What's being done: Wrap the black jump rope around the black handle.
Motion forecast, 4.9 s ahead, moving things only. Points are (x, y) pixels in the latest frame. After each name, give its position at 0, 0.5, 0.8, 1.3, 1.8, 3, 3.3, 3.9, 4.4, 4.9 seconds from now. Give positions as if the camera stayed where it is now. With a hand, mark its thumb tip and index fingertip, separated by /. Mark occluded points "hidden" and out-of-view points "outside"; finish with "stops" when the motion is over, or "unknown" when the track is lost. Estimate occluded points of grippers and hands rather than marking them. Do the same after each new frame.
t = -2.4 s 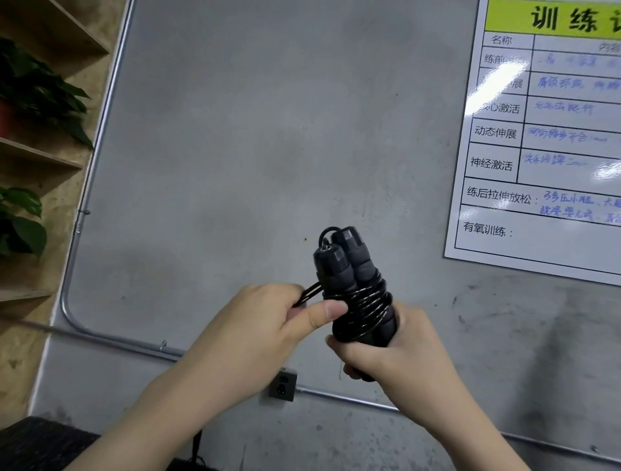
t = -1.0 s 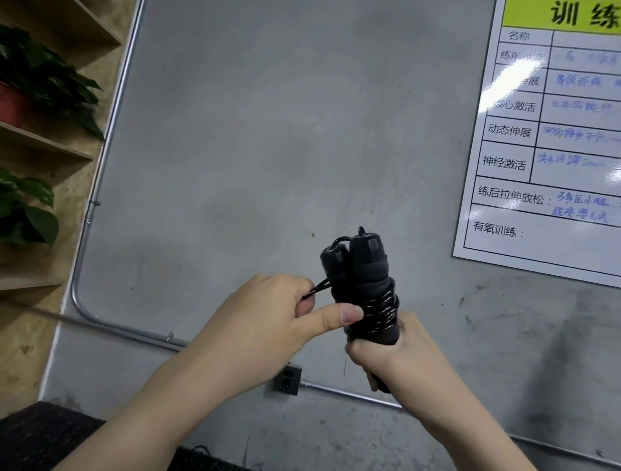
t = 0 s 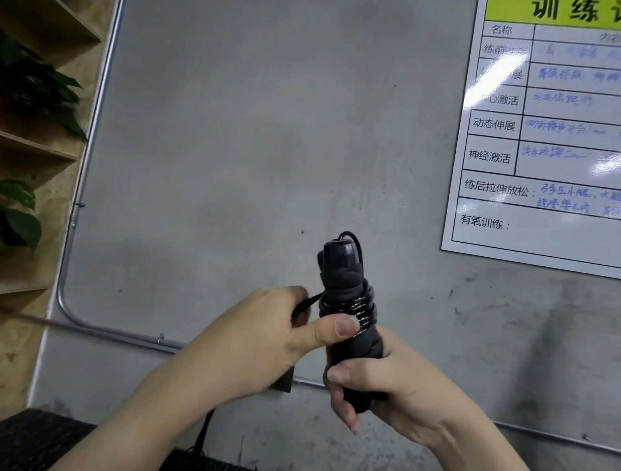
black jump rope with black handles: (349, 319) (348, 308) (339, 309) (349, 310) (348, 300) (341, 318) (354, 301) (346, 300) (350, 316) (350, 307)
left hand: (363, 325)/(314, 332) (348, 319)/(302, 326) (347, 322)/(308, 321) (344, 313)/(300, 321) (337, 296)/(263, 313) (349, 301)/(333, 312) (348, 300)/(280, 321) (360, 298)/(304, 328) (354, 306)/(348, 316) (344, 310)/(262, 311)
right hand: (325, 383)/(335, 383) (330, 357)/(342, 356) (317, 355)/(319, 353) (320, 372)/(320, 361) (325, 342)/(338, 348) (310, 376)/(319, 371) (327, 347)/(347, 340) (315, 344)/(317, 327) (311, 373)/(327, 380) (322, 340)/(354, 354)

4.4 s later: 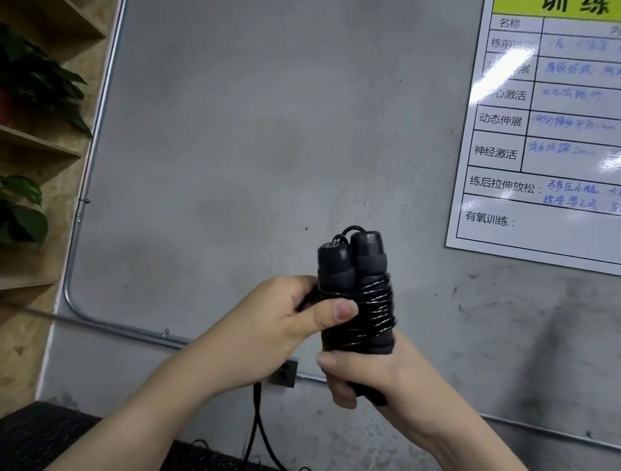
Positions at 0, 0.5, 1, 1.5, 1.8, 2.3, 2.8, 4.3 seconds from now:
black jump rope with black handles: (357, 311) (357, 302) (348, 300) (351, 330) (364, 305) (369, 301) (352, 296) (361, 308)
left hand: (363, 300)/(354, 311) (352, 304)/(270, 305) (380, 306)/(313, 323) (374, 306)/(332, 317) (359, 301)/(280, 310) (363, 297)/(308, 322) (356, 272)/(305, 305) (381, 310)/(332, 314)
right hand: (319, 367)/(334, 374) (329, 335)/(361, 349) (332, 334)/(331, 340) (320, 382)/(296, 347) (330, 349)/(340, 344) (334, 339)/(340, 333) (325, 326)/(334, 333) (324, 352)/(337, 348)

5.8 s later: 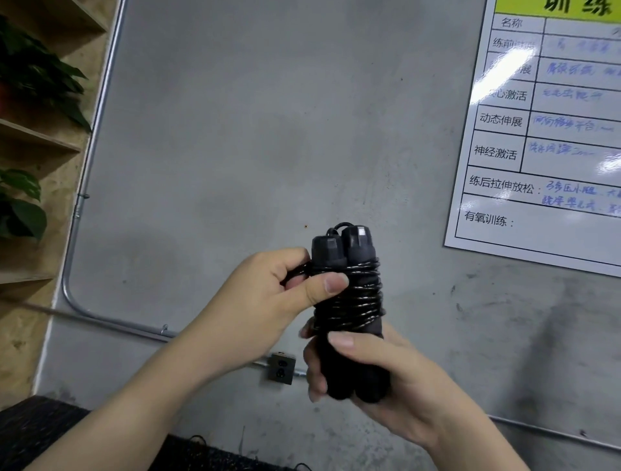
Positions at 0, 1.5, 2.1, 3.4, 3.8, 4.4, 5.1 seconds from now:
black jump rope with black handles: (348, 307) (357, 316) (354, 335) (355, 326) (363, 333) (358, 319) (349, 308)
left hand: (347, 279)/(338, 287) (370, 295)/(347, 297) (329, 329)/(304, 317) (370, 322)/(337, 332) (358, 301)/(334, 330) (346, 302)/(286, 315) (355, 310)/(340, 293)
right hand: (316, 347)/(306, 344) (323, 362)/(330, 353) (345, 401)/(357, 392) (337, 365)/(349, 365) (353, 366)/(332, 362) (337, 365)/(338, 343) (323, 339)/(333, 299)

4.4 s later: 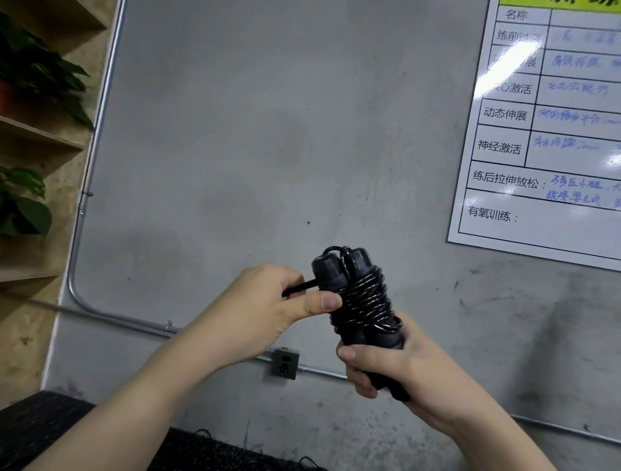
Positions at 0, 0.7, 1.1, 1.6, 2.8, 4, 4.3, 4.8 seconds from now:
black jump rope with black handles: (362, 314) (353, 302) (355, 312) (369, 311) (392, 332) (387, 340) (387, 342) (384, 352)
left hand: (350, 296)/(290, 310) (360, 304)/(344, 288) (355, 303)/(303, 300) (359, 299)/(324, 311) (345, 274)/(336, 265) (353, 284)/(363, 260) (357, 289)/(369, 267) (356, 285)/(360, 287)
right hand: (342, 359)/(342, 337) (328, 333)/(337, 293) (328, 346)/(338, 325) (331, 336)/(343, 285) (374, 287)/(360, 296) (381, 288)/(346, 296) (374, 297)/(347, 308) (370, 306)/(341, 318)

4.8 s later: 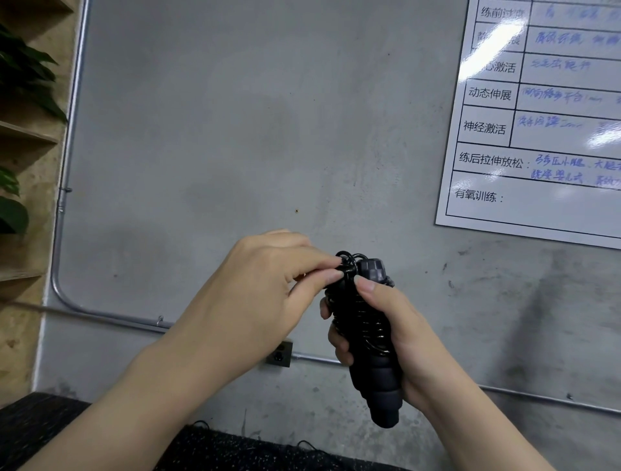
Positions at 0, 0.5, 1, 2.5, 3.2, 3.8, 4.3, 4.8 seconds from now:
black jump rope with black handles: (367, 332) (361, 333) (356, 336) (359, 346) (352, 347) (349, 344) (361, 349) (362, 355)
left hand: (336, 266)/(342, 268) (332, 279)/(340, 263) (323, 277)/(324, 274) (321, 299)/(327, 286) (317, 296)/(319, 280) (320, 286)/(327, 259) (327, 294)/(318, 284) (326, 293)/(314, 289)
right hand: (352, 286)/(325, 301) (346, 283)/(315, 295) (339, 286)/(316, 302) (332, 300)/(313, 317) (334, 288)/(299, 306) (331, 292)/(301, 306) (335, 304)/(312, 327) (333, 308)/(314, 330)

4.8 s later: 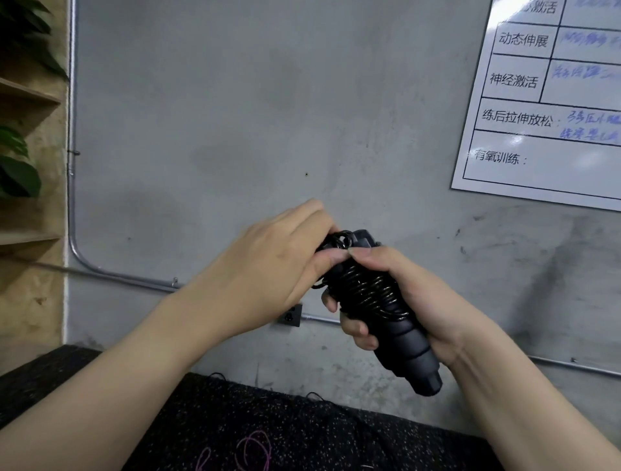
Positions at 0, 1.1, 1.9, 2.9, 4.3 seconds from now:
black jump rope with black handles: (376, 305) (370, 317) (367, 345) outside outside
left hand: (340, 243)/(327, 242) (326, 250)/(322, 264) (340, 256)/(340, 269) outside outside
right hand: (348, 257)/(327, 280) (335, 276)/(317, 305) (340, 306)/(306, 334) outside outside

